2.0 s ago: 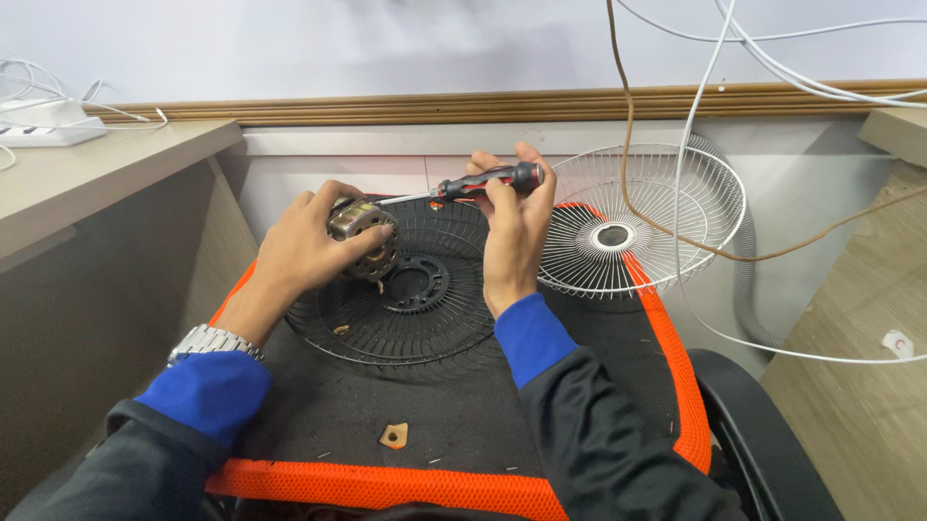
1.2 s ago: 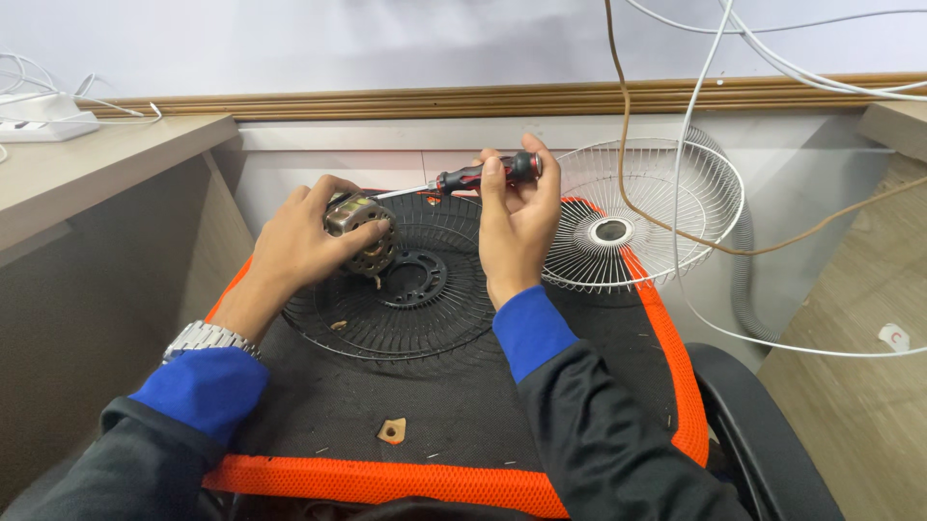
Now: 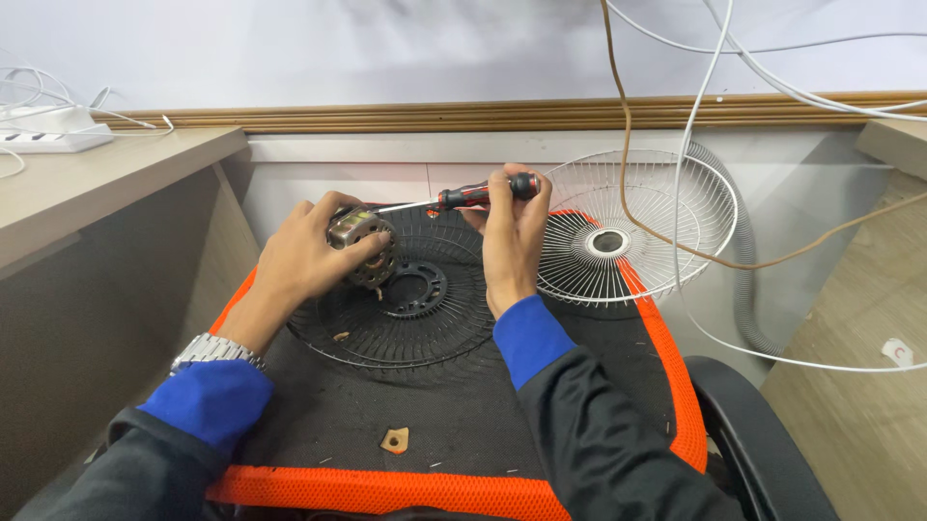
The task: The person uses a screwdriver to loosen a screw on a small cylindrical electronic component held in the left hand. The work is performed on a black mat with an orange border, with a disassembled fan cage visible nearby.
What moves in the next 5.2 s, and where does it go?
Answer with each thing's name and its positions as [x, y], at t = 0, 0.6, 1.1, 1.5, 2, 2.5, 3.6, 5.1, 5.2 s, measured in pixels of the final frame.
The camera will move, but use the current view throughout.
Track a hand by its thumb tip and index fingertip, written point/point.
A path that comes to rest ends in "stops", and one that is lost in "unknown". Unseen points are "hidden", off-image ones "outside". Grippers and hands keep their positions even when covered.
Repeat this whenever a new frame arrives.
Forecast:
right hand: [497, 175]/[504, 171] [498, 175]/[508, 165] [497, 186]/[520, 167] [488, 185]/[512, 163] [502, 177]/[510, 161] [481, 184]/[518, 151] [502, 186]/[517, 165] [504, 171]/[508, 159] [509, 178]/[522, 159]

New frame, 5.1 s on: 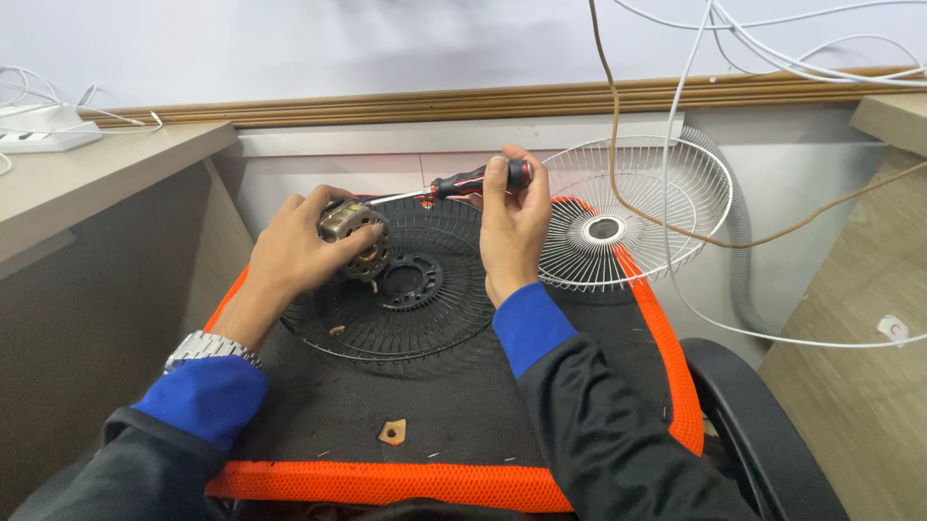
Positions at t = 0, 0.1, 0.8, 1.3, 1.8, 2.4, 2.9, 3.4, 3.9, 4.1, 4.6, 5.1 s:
red and black screwdriver: [453, 185] [455, 185] [449, 185] [450, 185] [452, 188] [454, 188] [452, 186] [453, 187] [449, 182] [451, 185] [454, 191] [442, 166]
right hand: [497, 161]/[501, 149] [502, 168]/[515, 149] [489, 165]/[501, 141] [489, 167]/[503, 148] [498, 163]/[499, 157] [487, 172]/[510, 150] [491, 169]/[511, 146] [488, 174]/[517, 145] [476, 175]/[514, 128] [485, 167]/[511, 136] [549, 168]/[511, 171] [538, 125]/[498, 126]

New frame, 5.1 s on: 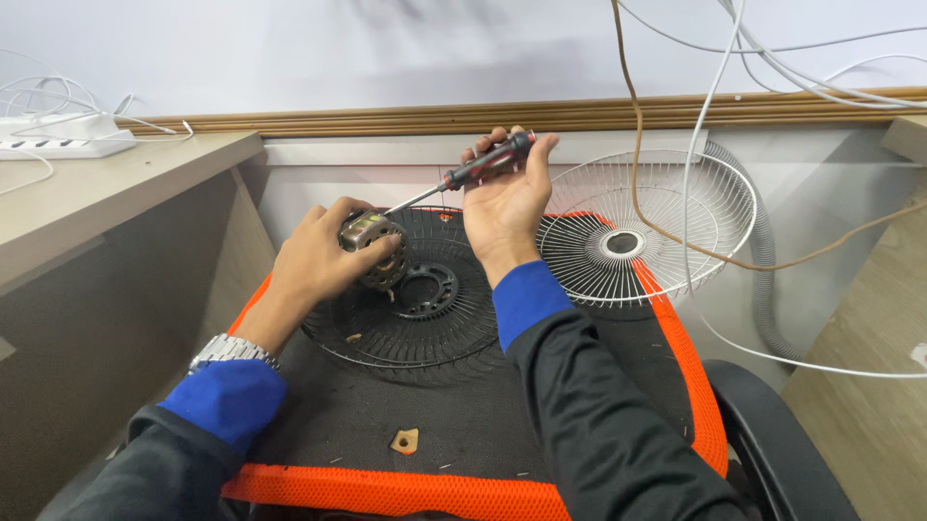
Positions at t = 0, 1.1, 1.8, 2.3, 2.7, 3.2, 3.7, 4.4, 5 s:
red and black screwdriver: [461, 177] [466, 192] [465, 191] [462, 183] [466, 184] [467, 186] [469, 191] stops
right hand: [557, 137]/[517, 138] [555, 146]/[518, 167] [553, 148]/[517, 173] [559, 150]/[512, 148] [563, 157]/[521, 155] [561, 151]/[525, 155] [558, 161]/[525, 160] stops

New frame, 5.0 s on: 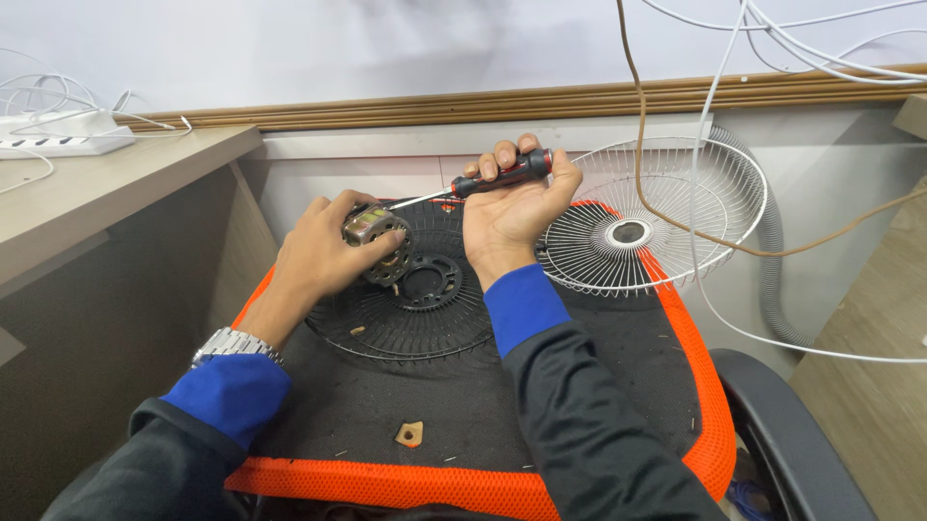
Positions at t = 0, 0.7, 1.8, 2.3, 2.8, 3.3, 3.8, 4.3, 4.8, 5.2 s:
red and black screwdriver: [472, 184] [464, 173] [476, 205] stops
right hand: [562, 149]/[526, 154] [541, 129]/[518, 121] [509, 181]/[528, 175] [505, 187]/[534, 172] [521, 184]/[517, 195] [515, 187]/[524, 185] [515, 185]/[530, 177] stops

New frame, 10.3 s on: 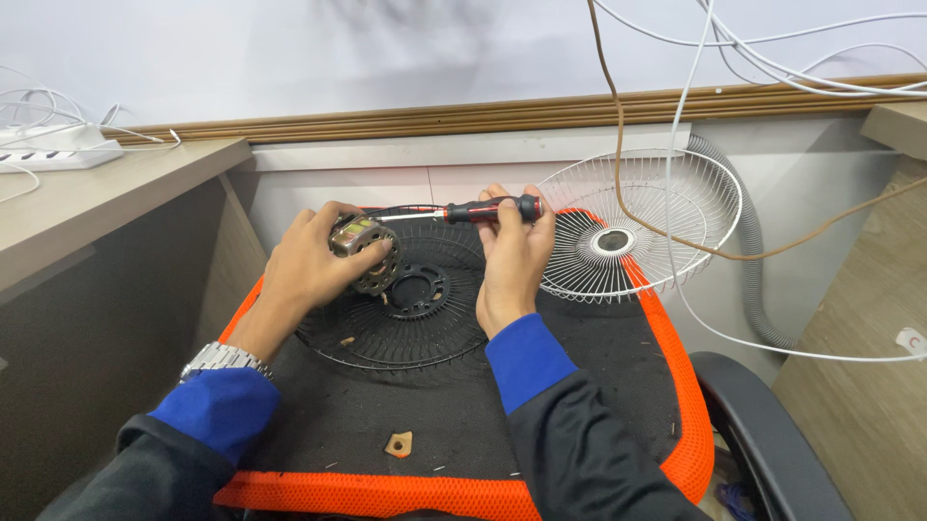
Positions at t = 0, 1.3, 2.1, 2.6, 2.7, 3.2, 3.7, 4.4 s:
right hand: [507, 199]/[524, 183] [508, 198]/[523, 186] [507, 200]/[512, 203] [504, 201]/[517, 191] [507, 200]/[522, 186] [510, 200]/[519, 185] [508, 202]/[519, 188] [503, 192]/[508, 188]

